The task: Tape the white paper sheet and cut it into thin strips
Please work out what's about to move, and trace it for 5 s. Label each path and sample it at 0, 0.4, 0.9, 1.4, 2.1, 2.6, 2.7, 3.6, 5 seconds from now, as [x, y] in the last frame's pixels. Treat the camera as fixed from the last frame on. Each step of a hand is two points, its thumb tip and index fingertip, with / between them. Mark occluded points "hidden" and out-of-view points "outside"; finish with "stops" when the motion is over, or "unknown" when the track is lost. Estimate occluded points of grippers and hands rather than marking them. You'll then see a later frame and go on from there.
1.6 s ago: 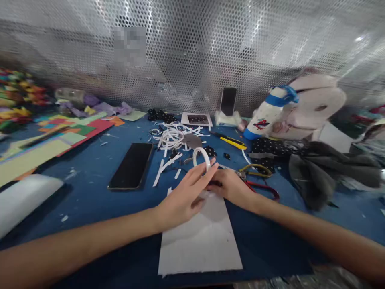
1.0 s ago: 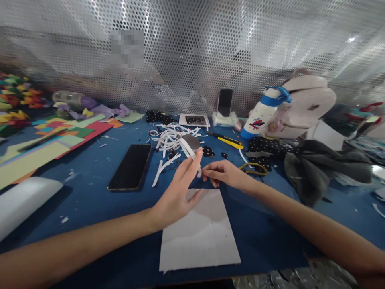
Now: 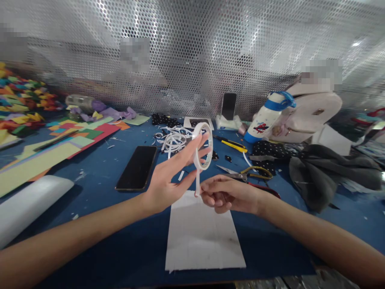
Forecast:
white tape roll: [203, 146] [205, 151] [224, 144] [226, 141] [223, 145] [221, 152] [220, 157] [222, 184] [222, 176]
white paper sheet: [203, 229] [203, 229] [203, 229] [202, 199] [208, 198] [208, 198] [208, 198] [202, 186] [201, 188]
left hand: [197, 172]/[202, 138] [197, 175]/[216, 155] [210, 204]/[219, 165] [205, 226]/[221, 198] outside [240, 285]/outside [226, 247]/[245, 240] [216, 225]/[216, 214] [218, 228]/[217, 216]
right hand: [201, 188]/[198, 200] [214, 162]/[210, 164] [226, 147]/[224, 155] [225, 145]/[226, 153] [223, 150]/[223, 158] [220, 158]/[221, 163] [220, 162]/[221, 167] [224, 202]/[225, 201] [218, 193]/[220, 192]

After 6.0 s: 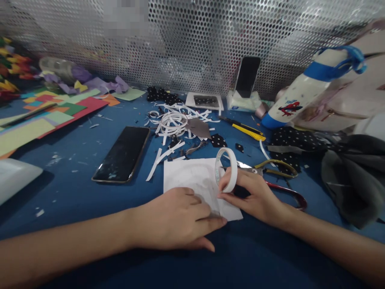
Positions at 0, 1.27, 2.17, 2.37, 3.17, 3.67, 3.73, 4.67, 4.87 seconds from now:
white tape roll: [226, 170] [219, 171] [215, 161] [214, 161] [216, 161] [217, 164] [217, 163] [219, 175] [217, 176]
white paper sheet: [199, 190] [199, 188] [198, 193] [198, 193] [198, 193] [198, 195] [198, 195] [201, 210] [200, 210]
right hand: [219, 197]/[220, 193] [214, 190]/[214, 189] [214, 183]/[214, 180] [214, 183]/[214, 180] [214, 184]/[214, 180] [216, 188]/[216, 183] [217, 188]/[216, 184] [217, 196]/[214, 194] [218, 194]/[213, 194]

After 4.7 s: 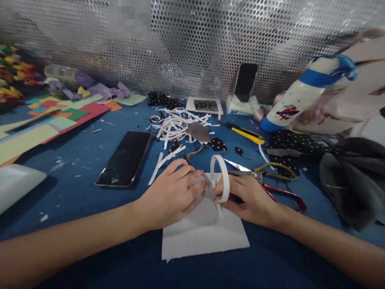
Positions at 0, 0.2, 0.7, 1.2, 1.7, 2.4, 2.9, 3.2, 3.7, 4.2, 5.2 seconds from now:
white tape roll: [220, 178] [218, 180] [220, 178] [216, 177] [217, 174] [218, 170] [218, 169] [215, 166] [205, 165] [212, 162] [207, 158]
left hand: [200, 193]/[207, 183] [201, 193]/[206, 185] [200, 193]/[206, 186] [200, 194]/[207, 187] [200, 195]/[205, 190] [200, 197]/[209, 191] [201, 198]/[208, 193] [200, 198]/[211, 192] [200, 198]/[211, 193] [200, 199]/[208, 195] [201, 200]/[210, 194]
right hand: [218, 199]/[215, 197] [219, 197]/[214, 197] [219, 197]/[215, 195] [219, 195]/[213, 191] [216, 194]/[211, 192] [218, 190]/[214, 188] [219, 188]/[214, 186] [219, 185]/[215, 184] [218, 181]/[214, 183] [215, 180]/[216, 184] [213, 174]/[211, 177]

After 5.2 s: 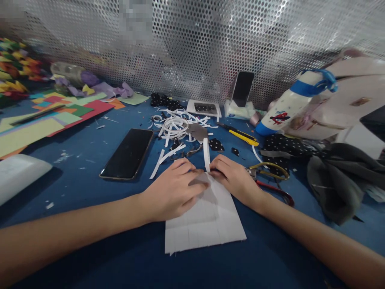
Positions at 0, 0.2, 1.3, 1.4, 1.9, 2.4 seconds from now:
scissors with red and yellow handles: [257, 175] [257, 175] [273, 170] [275, 175] [247, 177] [246, 177]
left hand: [199, 193]/[208, 188] [199, 192]/[209, 188] [197, 181]/[207, 181] [197, 181]/[208, 180] [196, 180]/[201, 183] [195, 180]/[206, 181]
right hand: [211, 171]/[210, 173] [212, 170]/[208, 172] [283, 185]/[283, 177] [282, 189]/[287, 181] [253, 186]/[258, 180] [251, 190]/[251, 178]

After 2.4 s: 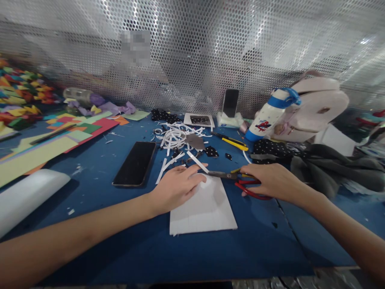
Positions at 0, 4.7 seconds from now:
scissors with red and yellow handles: [238, 177] [251, 167]
left hand: [195, 182]/[204, 182] [196, 183]/[211, 171]

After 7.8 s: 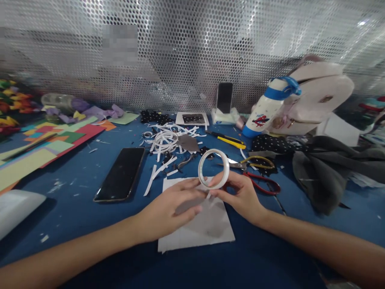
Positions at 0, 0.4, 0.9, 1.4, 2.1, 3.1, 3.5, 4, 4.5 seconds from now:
white tape roll: [214, 169] [214, 163] [214, 181] [213, 187] [218, 185] stops
white paper sheet: [194, 211] [196, 210] [191, 193] stops
left hand: [200, 208]/[210, 200] [203, 256]/[214, 192] [201, 226]/[206, 201] [204, 242]/[209, 217] [205, 241]/[210, 218] [206, 241]/[210, 218] [206, 240]/[210, 217] [208, 241]/[211, 218] [215, 245]/[214, 213]
right hand: [209, 191]/[210, 187] [215, 181]/[217, 181] [214, 205]/[216, 202] [214, 214]/[212, 206] [212, 211]/[212, 205] [212, 212]/[213, 204] [211, 211]/[211, 203] [211, 209]/[210, 203] [213, 208]/[210, 203]

